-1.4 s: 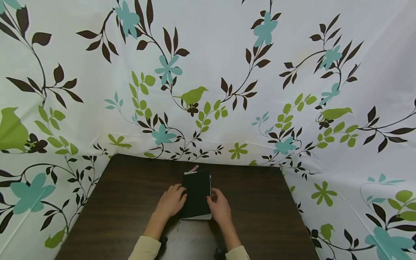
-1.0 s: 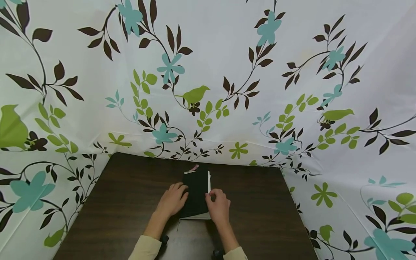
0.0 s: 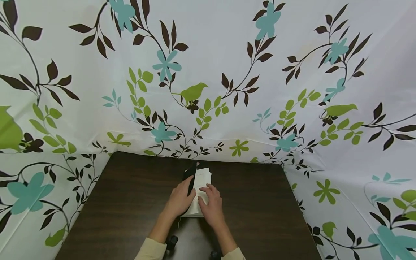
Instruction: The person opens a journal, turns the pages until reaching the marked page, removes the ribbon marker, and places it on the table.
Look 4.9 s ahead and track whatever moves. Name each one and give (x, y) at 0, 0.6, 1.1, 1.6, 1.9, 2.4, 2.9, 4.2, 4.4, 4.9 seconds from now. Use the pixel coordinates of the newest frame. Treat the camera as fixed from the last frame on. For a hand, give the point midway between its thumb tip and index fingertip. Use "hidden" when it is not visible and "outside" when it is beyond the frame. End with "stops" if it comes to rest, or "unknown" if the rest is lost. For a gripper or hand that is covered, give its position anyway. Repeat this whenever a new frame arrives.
black journal with white pages: (196, 191) (194, 191) (192, 191) (189, 190) stops
left hand: (191, 185) (178, 183) (176, 189) (168, 191) (167, 193) (165, 189) (165, 186) stops
right hand: (197, 196) (203, 197) (181, 196) (183, 199) (201, 194) (203, 193) (205, 197) (202, 197) (203, 197) (206, 199)

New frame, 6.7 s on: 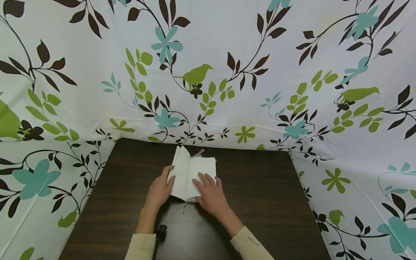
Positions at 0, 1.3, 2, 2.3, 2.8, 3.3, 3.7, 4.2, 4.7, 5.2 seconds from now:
left hand: (171, 173) (167, 179) (162, 174) (161, 174) (161, 173) (168, 178) (167, 176) (167, 179) (162, 176) (159, 177)
right hand: (192, 191) (180, 191) (197, 197) (198, 197) (204, 200) (212, 179) (185, 188) (183, 197) (197, 197) (199, 200)

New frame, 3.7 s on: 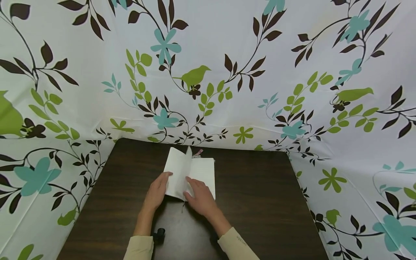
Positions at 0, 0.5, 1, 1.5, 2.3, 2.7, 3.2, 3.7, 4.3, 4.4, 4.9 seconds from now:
left hand: (166, 175) (165, 179) (161, 175) (158, 176) (156, 178) (158, 178) (160, 177) stops
right hand: (183, 187) (182, 195) (195, 196) (197, 199) (204, 190) (197, 184) (175, 198) (182, 196) (194, 200) stops

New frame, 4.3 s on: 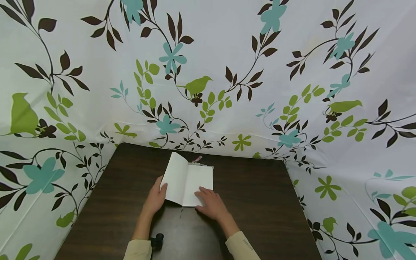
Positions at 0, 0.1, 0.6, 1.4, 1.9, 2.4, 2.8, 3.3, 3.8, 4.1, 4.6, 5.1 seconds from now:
cream bookmark with pink tassel: hidden hidden hidden hidden (192, 181) (192, 181) (192, 182) (191, 183) (204, 178) (215, 178) (220, 178) (220, 180)
right hand: (193, 203) (193, 203) (195, 203) (201, 185) (178, 196) (196, 186) (192, 186) (195, 185) (209, 183) (220, 182) (226, 183) (224, 182)

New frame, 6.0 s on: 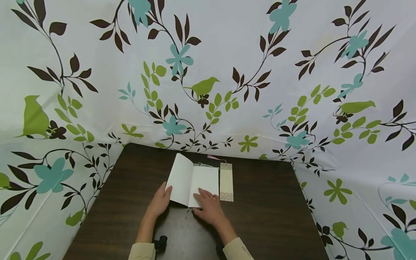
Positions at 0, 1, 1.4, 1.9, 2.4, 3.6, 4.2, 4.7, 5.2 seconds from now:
right hand: (191, 204) (203, 204) (214, 186) (189, 194) (185, 199) (198, 204) (199, 205) (202, 208) (203, 202)

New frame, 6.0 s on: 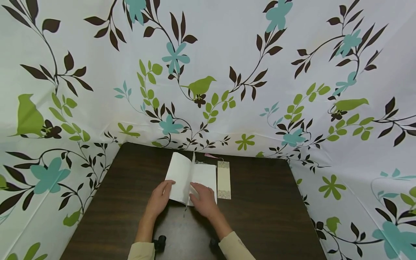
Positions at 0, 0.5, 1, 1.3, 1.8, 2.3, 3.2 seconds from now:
right hand: (188, 191) (181, 199) (191, 202) (194, 202) (196, 204) (198, 203) (196, 188)

